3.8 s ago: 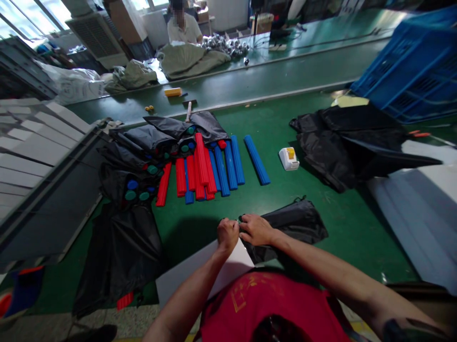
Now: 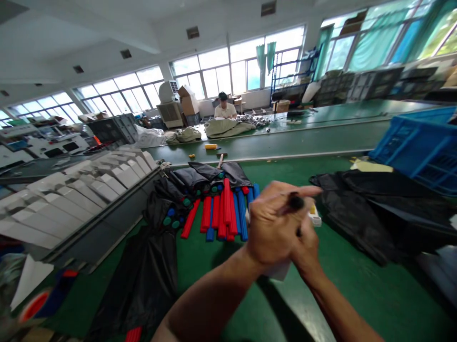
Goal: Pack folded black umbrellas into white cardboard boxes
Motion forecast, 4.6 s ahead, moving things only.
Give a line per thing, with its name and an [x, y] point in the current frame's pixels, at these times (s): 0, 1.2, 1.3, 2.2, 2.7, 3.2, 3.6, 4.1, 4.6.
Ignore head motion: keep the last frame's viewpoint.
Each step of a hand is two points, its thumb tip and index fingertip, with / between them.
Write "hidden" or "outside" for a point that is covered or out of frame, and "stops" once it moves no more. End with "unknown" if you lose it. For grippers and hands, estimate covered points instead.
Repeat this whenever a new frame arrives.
white cardboard box: [277, 264] [272, 248] [272, 248] [272, 244] [272, 244] [272, 242] [270, 244] [271, 241] [272, 238]
black drawstring umbrella bag: [294, 202] [272, 224] [272, 225] [272, 222] [272, 221] [273, 220] [271, 221] [275, 219] hidden
left hand: [312, 199]/[316, 195] [259, 218]/[257, 207] [258, 218]/[257, 211] [255, 215]/[257, 215] [252, 213]/[254, 215] [251, 214]/[252, 221] [252, 218]/[253, 224] [256, 216]/[257, 204] [253, 215]/[258, 214]
right hand: [284, 223]/[288, 217] [283, 222]/[288, 221] [284, 222]/[288, 222] [284, 222]/[287, 221] [284, 222]/[289, 222] [283, 221]/[288, 221] [283, 220]/[288, 223] [292, 217]/[285, 215] [287, 215]/[281, 212]

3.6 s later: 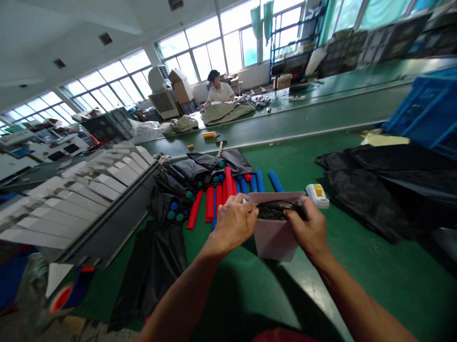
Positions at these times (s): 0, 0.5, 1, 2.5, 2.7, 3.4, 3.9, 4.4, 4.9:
white cardboard box: [276, 236] [277, 233] [277, 229] [280, 229] [281, 225] [276, 208] [277, 198] [281, 206] [280, 204]
left hand: [254, 210]/[256, 215] [259, 208]/[258, 194] [255, 206]/[261, 205] [270, 218]/[269, 208] [270, 218]/[268, 208] [265, 205]/[267, 202] [264, 199]/[267, 198] [264, 206]/[265, 206] [265, 203]/[266, 203]
right hand: [288, 210]/[295, 212] [298, 206]/[290, 203] [292, 204]/[286, 201] [292, 214]/[292, 210] [291, 213]/[292, 211] [294, 203]/[291, 204] [300, 195]/[289, 196] [330, 190]/[326, 196] [326, 193]/[323, 195]

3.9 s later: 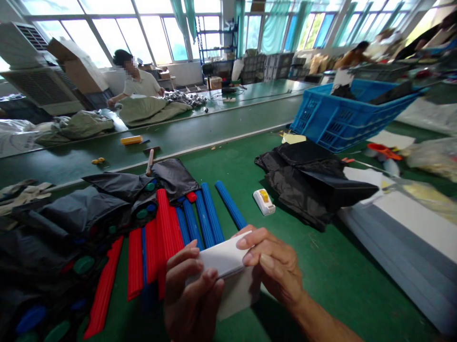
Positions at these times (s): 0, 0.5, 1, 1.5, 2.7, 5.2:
white cardboard box: [232, 276] [240, 288] [239, 288] [239, 285] outside hidden
left hand: [211, 275]/[216, 278] [211, 299]/[214, 304] [212, 294]/[215, 298] [211, 291]/[212, 292] outside outside/[226, 340]
right hand: [267, 264]/[251, 271] [275, 196]/[272, 203] [271, 198]/[269, 200] [268, 208]/[266, 211] [254, 337]/outside unknown

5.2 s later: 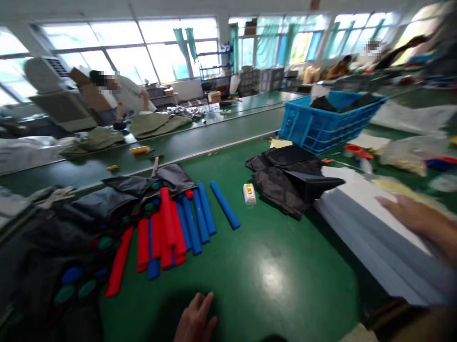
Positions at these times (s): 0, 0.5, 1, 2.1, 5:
black drawstring umbrella bag: hidden hidden outside [154, 320] hidden
left hand: [205, 324]/[211, 299] [140, 341]/[141, 322] [35, 310]/[23, 305] [210, 308]/[206, 310] unknown

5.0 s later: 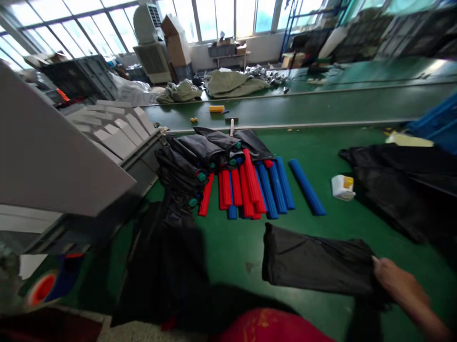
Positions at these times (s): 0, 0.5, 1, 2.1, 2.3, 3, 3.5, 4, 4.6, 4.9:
black drawstring umbrella bag: hidden [345, 271] [353, 266] [364, 272] [358, 264] [343, 261] [353, 257] [352, 251] [357, 247] [337, 254]
white cardboard box: hidden [238, 282] [248, 288] [258, 282] [257, 284] [263, 284] [255, 284] [256, 281] [257, 275] [254, 273]

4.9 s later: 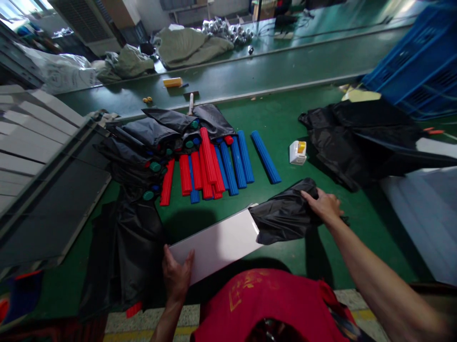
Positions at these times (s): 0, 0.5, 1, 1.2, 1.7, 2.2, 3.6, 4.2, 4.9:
black drawstring umbrella bag: [287, 214] [274, 212] [274, 181] [321, 105] [265, 192] [279, 189] [291, 183] [295, 184] [275, 184]
white cardboard box: [214, 246] [225, 245] [242, 221] [267, 180] [252, 206] [272, 213] [280, 217] [277, 227] [265, 215]
left hand: [189, 250]/[163, 245] [193, 248]/[174, 243] [217, 233]/[202, 229] [229, 220]/[220, 204] [219, 221]/[208, 206] [261, 201]/[221, 183] [296, 182]/[270, 172] [287, 171]/[277, 173] [219, 167]/[223, 165]
right hand: [303, 189]/[316, 189] [278, 206]/[284, 201] [264, 192]/[272, 188] [306, 149]/[325, 123] [252, 210]/[253, 195] [308, 198]/[307, 160] [173, 320]/[202, 326] [286, 185]/[313, 163] [299, 183]/[293, 175]

